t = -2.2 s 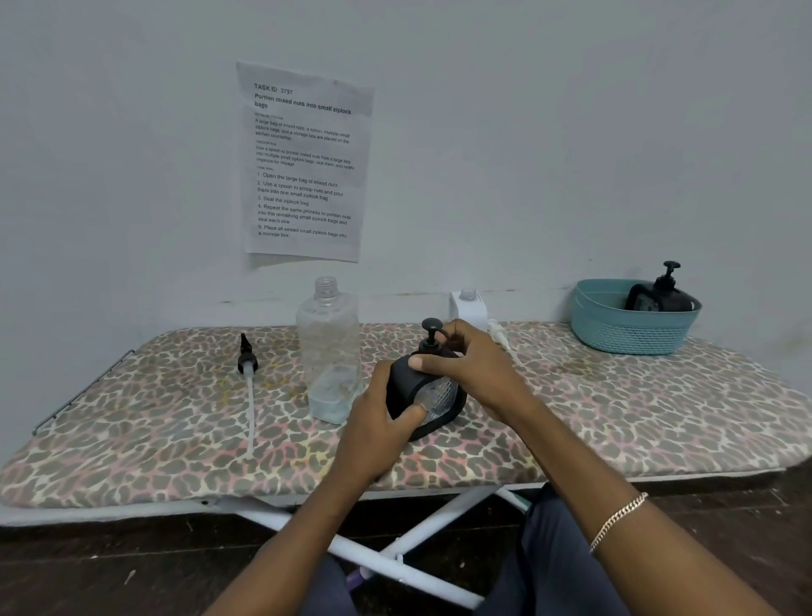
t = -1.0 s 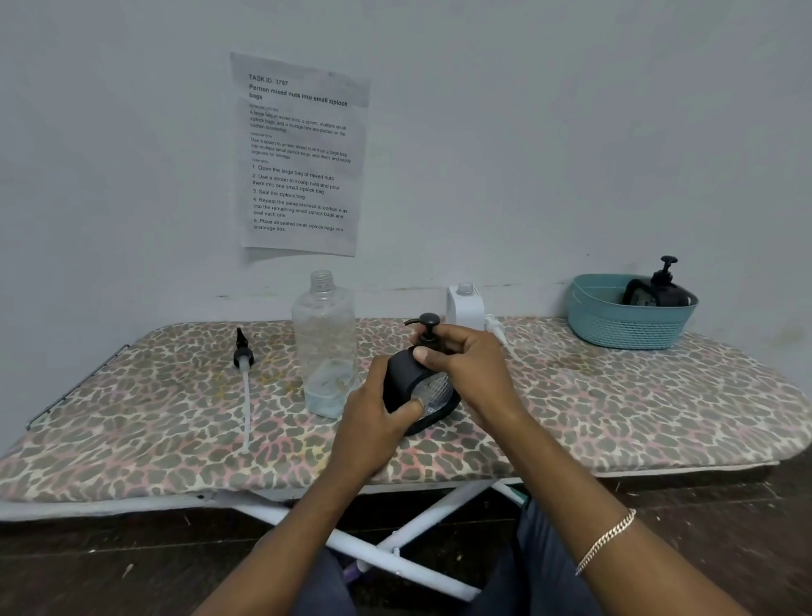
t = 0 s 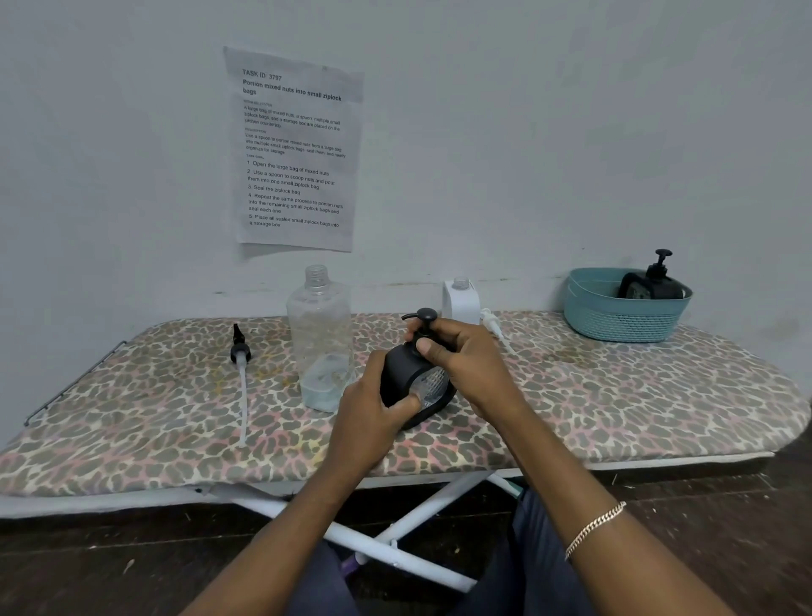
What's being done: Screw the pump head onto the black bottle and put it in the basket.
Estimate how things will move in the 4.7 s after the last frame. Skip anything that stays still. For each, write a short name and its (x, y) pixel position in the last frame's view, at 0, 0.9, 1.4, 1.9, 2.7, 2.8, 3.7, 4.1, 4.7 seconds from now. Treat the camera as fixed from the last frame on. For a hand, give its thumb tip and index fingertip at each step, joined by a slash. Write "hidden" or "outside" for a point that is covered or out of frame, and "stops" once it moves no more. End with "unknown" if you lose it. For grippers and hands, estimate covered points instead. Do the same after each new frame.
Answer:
black dispenser bottle: (416, 382) (415, 379) (429, 377) (549, 283) (634, 264) (631, 272) (617, 282) (624, 281) (628, 283)
black pump head: (425, 323) (426, 321) (450, 324) (566, 225) (645, 215) (640, 228) (624, 256) (633, 258) (635, 255)
left hand: (418, 396)/(405, 370) (422, 392)/(411, 358) (443, 401)/(429, 348) (577, 303)/(554, 273) (616, 272)/(621, 262) (598, 277)/(619, 272) (604, 297)/(605, 300) (620, 302)/(614, 302) (620, 299)/(619, 297)
right hand: (421, 342)/(411, 327) (419, 340)/(428, 322) (429, 342)/(446, 360) (520, 245)/(544, 261) (619, 241)/(650, 237) (616, 252)/(646, 252) (612, 283)/(631, 285) (618, 289)/(639, 288) (623, 291)/(636, 292)

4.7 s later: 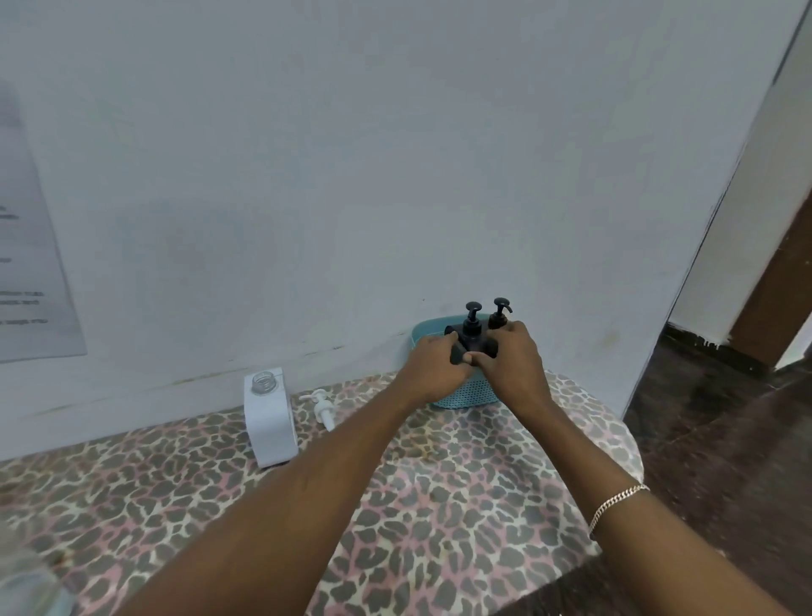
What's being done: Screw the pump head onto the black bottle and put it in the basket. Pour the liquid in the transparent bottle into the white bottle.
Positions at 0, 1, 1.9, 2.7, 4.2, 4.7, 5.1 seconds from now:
transparent plastic bottle: (23, 584) (23, 584) outside (34, 518) (90, 534) (83, 532) (76, 527)
white dispenser bottle: (269, 418) (269, 418) (269, 415) (276, 452) (253, 561) (247, 568) (247, 570)
left hand: (462, 368)/(462, 365) (222, 514)/(205, 445) outside (9, 590)/outside outside/(65, 532) outside/(66, 529) outside/(70, 525)
right hand: (465, 355)/(479, 353) (265, 481)/(299, 434) (222, 458)/(295, 390) (252, 488)/(286, 437) outside/(257, 538) outside/(249, 545) outside/(246, 549)

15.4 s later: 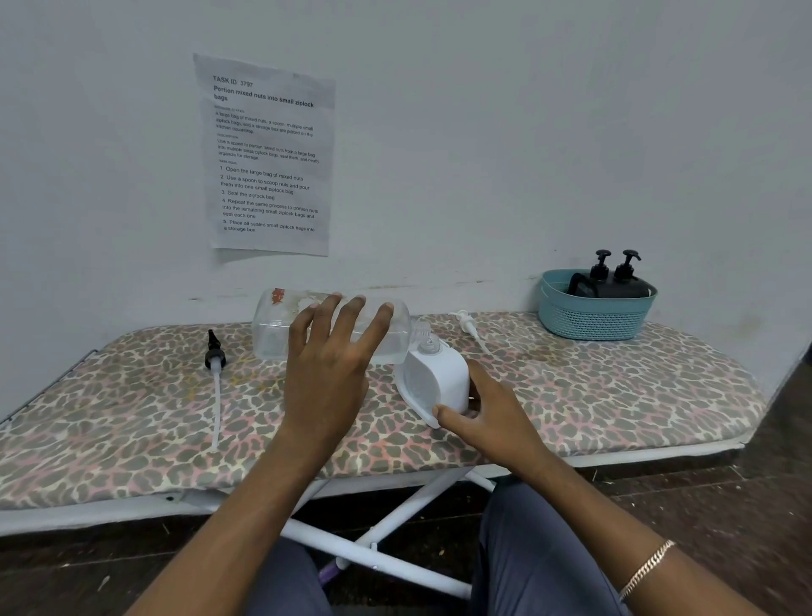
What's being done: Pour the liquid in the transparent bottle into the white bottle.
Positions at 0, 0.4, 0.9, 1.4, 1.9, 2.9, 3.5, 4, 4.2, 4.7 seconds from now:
transparent plastic bottle: (339, 328) (338, 328) (338, 326) (339, 324) (340, 322) (345, 309) (352, 297) (360, 292) (361, 290) (367, 281)
left hand: (326, 358)/(369, 306) (327, 357)/(370, 306) (325, 357)/(371, 305) (327, 355)/(372, 304) (327, 355)/(372, 306) (336, 330)/(382, 299) (356, 303)/(393, 293) (373, 300)/(401, 294) (375, 298)/(403, 292) (377, 292)/(409, 288)

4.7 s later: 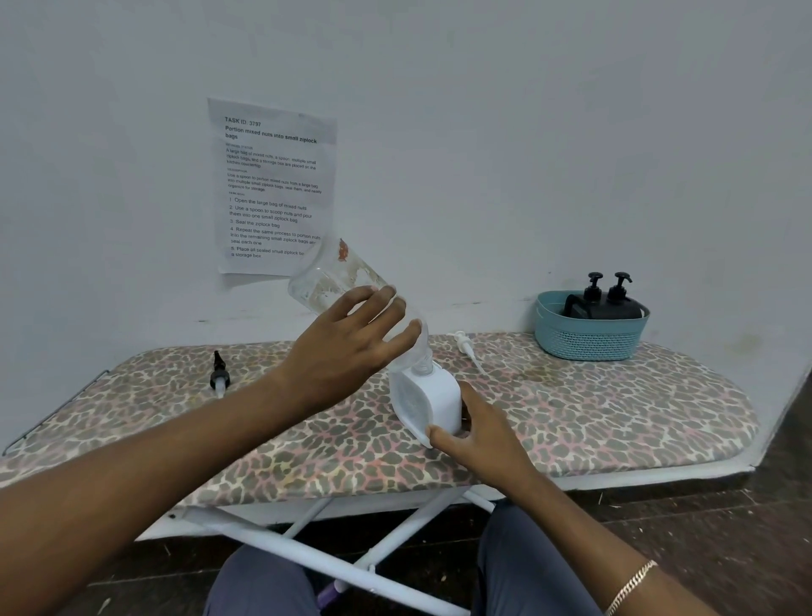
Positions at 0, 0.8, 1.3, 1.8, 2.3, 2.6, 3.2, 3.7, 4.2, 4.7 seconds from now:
transparent plastic bottle: (362, 306) (382, 292) (396, 289) (409, 284) (412, 283) (388, 288) (342, 340) (301, 351) (312, 360) (311, 355)
left hand: (370, 317)/(402, 312) (395, 310)/(418, 313) (404, 309)/(426, 316) (411, 300)/(432, 312) (414, 299)/(432, 313) (389, 302)/(418, 309) (332, 364)/(373, 318) (324, 347)/(277, 327) (340, 359)/(292, 340) (353, 332)/(276, 303)

